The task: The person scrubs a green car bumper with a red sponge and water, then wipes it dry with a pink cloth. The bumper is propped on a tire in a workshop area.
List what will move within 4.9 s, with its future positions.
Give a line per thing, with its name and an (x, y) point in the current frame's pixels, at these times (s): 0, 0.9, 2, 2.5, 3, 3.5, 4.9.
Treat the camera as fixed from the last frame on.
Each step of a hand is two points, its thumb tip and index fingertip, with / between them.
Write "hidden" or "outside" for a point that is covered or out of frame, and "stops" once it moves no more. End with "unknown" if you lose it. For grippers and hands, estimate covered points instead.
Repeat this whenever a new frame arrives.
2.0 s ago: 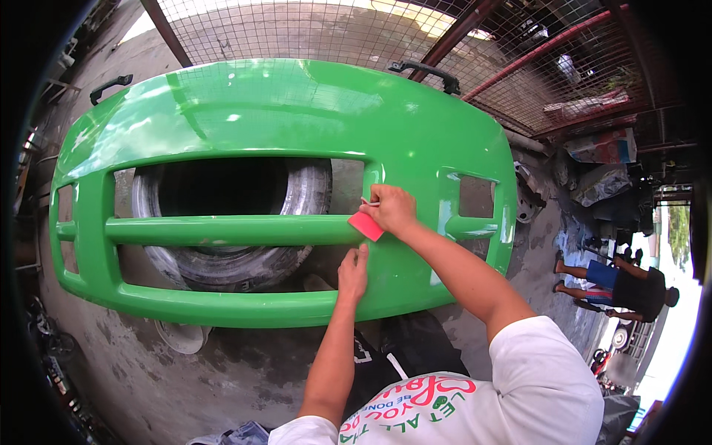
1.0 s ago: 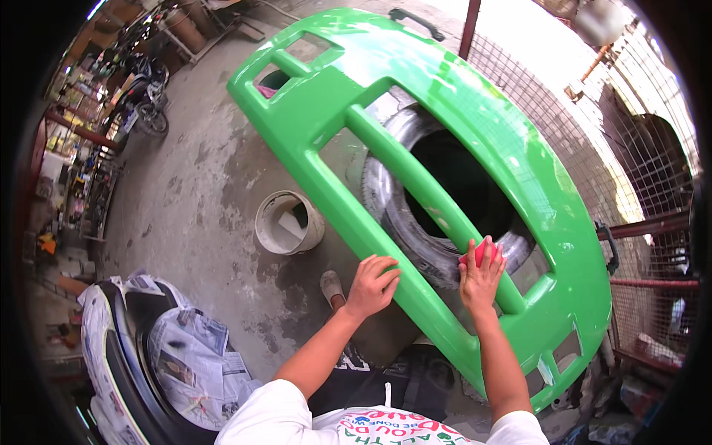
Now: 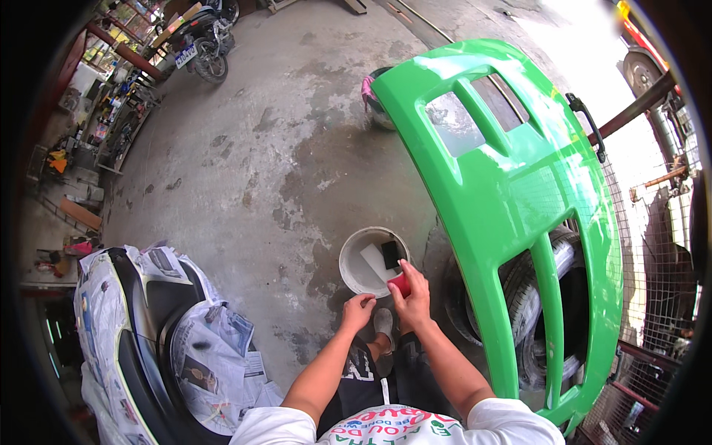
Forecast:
red sponge: (398, 286) (343, 254) stops
pink cloth: (368, 91) (368, 91) (368, 91) (376, 90) (394, 96) (390, 107) (533, 54)
left hand: (372, 301)/(371, 296) (211, 250)/(211, 252) (317, 96)/(319, 96) (358, 92)/(358, 93) (377, 97)/(389, 91) (385, 104)/(386, 106) (533, 39)/(539, 43)
right hand: (393, 285)/(406, 260) (345, 228)/(354, 217) (361, 93)/(367, 96) (367, 98)/(370, 98) (380, 103)/(395, 100) (387, 103)/(391, 106) (505, 50)/(515, 51)

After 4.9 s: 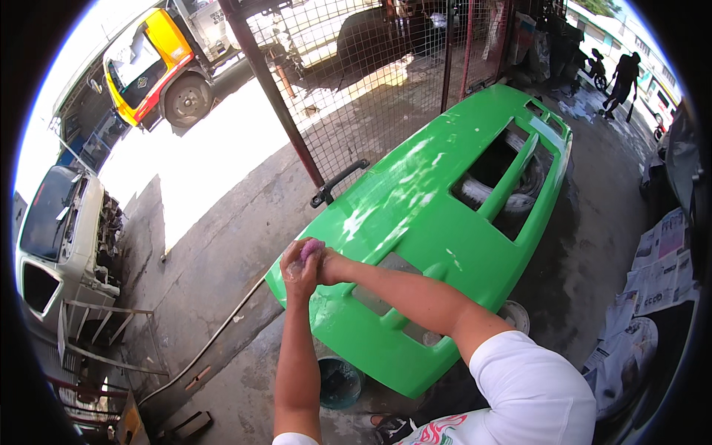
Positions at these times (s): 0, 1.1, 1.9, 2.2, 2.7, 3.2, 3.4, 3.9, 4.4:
pink cloth: (311, 250) (276, 318) (550, 366) (553, 357) (523, 364) (480, 389) (517, 381) (541, 431) outside
left hand: (320, 252)/(313, 244) (200, 278)/(219, 280) (511, 382)/(508, 359) (526, 384)/(533, 354) (515, 376)/(509, 342) (500, 424)/(495, 374) (523, 424)/(529, 373) outside/(569, 406) outside
right hand: (306, 282)/(299, 270) (305, 309)/(310, 301) outside (605, 340)/(608, 321) (524, 383)/(537, 364) (483, 410)/(498, 378) (458, 443)/(492, 392) outside outside

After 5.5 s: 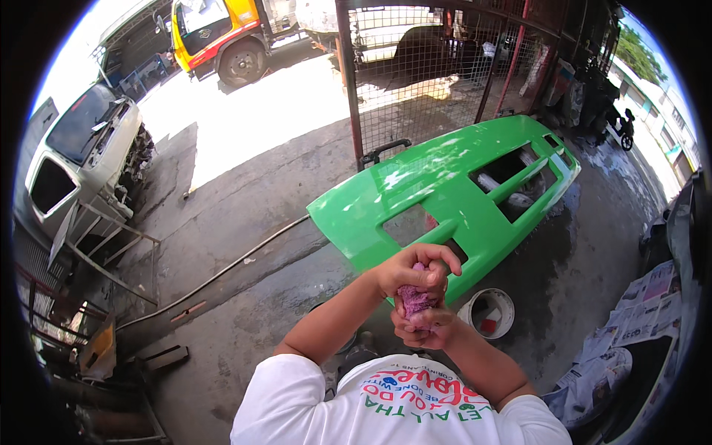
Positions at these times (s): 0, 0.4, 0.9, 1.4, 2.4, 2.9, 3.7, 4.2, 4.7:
pink cloth: (416, 298) (327, 287) (279, 279) (331, 261) (421, 267) (376, 230) (381, 230) (394, 181) (381, 261)
left hand: (430, 277)/(457, 268) (302, 283)/(307, 275) (275, 275)/(280, 275) (326, 263)/(323, 252) (414, 263)/(413, 254) (356, 250)/(359, 234) (387, 227)/(375, 221) (319, 178)/(324, 170) (342, 256)/(344, 257)
right hand: (414, 321)/(404, 314) (294, 323)/(300, 317) (282, 303)/(289, 292) (345, 255)/(350, 251) (444, 249)/(428, 259) (415, 209)/(408, 212) (385, 215)/(377, 199) (465, 181)/(449, 171) (422, 237)/(420, 238)

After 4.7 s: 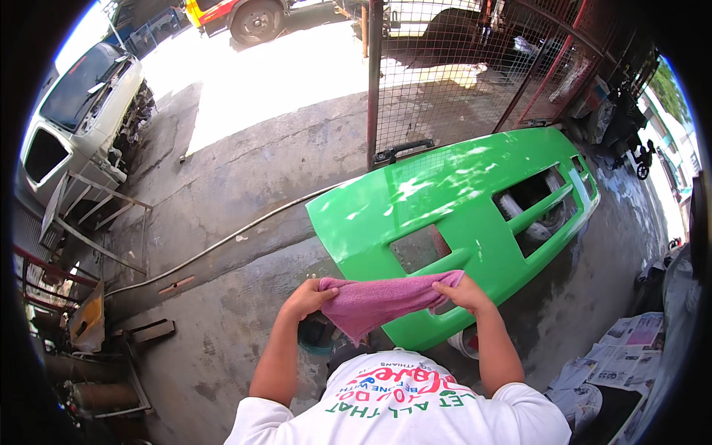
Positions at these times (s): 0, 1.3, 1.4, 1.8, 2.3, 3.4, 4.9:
pink cloth: (384, 300) (333, 225) (339, 221) (404, 190) (460, 166) hidden (391, 272)
left hand: (340, 287)/(343, 286) (357, 293)/(370, 294) (359, 294)/(372, 296) (348, 295)/(357, 294) (328, 298)/(341, 299) (369, 331)/(391, 327) (364, 315)/(383, 319)
right hand: (435, 282)/(432, 280) (315, 230)/(314, 219) (319, 221)/(318, 211) (388, 187)/(385, 174) (450, 156)/(447, 146) unknown

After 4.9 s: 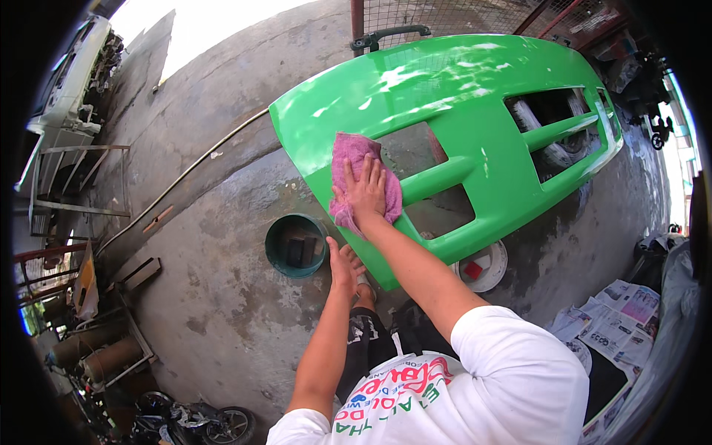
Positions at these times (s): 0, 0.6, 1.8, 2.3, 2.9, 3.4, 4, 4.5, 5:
pink cloth: (363, 181) (437, 173) (483, 218) (493, 173) (490, 128) (503, 207) (438, 99) (513, 67) (484, 43)
left hand: (328, 238)/(356, 242) (329, 236)/(351, 241) (334, 233)/(338, 236) (326, 253)/(334, 252) (324, 243)/(330, 248) (341, 233)/(348, 231) (318, 261)/(323, 259) (330, 244)/(333, 246) (498, 186)/(464, 178)
right hand: (338, 191)/(349, 162) (428, 165)/(438, 150) (474, 217)/(483, 195) (443, 165)/(466, 144) (467, 122)/(490, 105) (499, 191)/(525, 195) (432, 107)/(421, 90) (490, 68)/(488, 57) (482, 46)/(473, 39)

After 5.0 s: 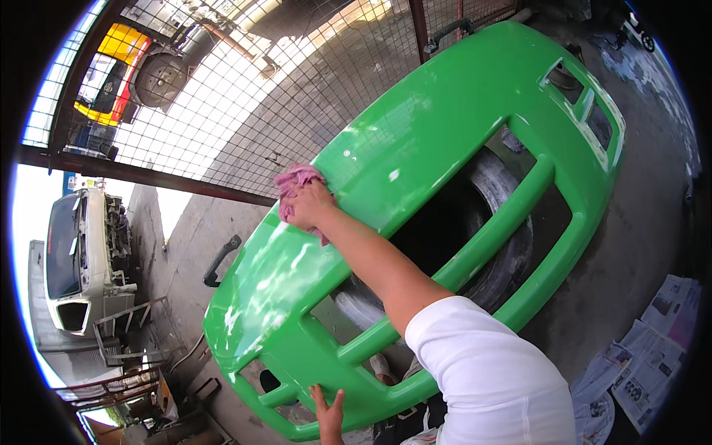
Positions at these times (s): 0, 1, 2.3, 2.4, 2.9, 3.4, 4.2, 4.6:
pink cloth: (300, 194) (322, 222) (536, 154) (533, 171) (372, 332) (341, 362) (508, 310) (530, 270)
left hand: (344, 392)/(314, 386) (359, 384)/(321, 381) (419, 373)/(399, 375) (422, 371)/(401, 373) (438, 415)/(418, 413) (424, 421)/(409, 420) (387, 401)/(355, 404) (434, 369)/(397, 366)
right hand: (287, 217)/(286, 201) (314, 270)/(302, 248) (544, 189)/(526, 166) (533, 204)/(521, 175) (369, 358)/(352, 331) (357, 383)/(333, 367) (540, 312)/(523, 312) (537, 289)/(527, 269)

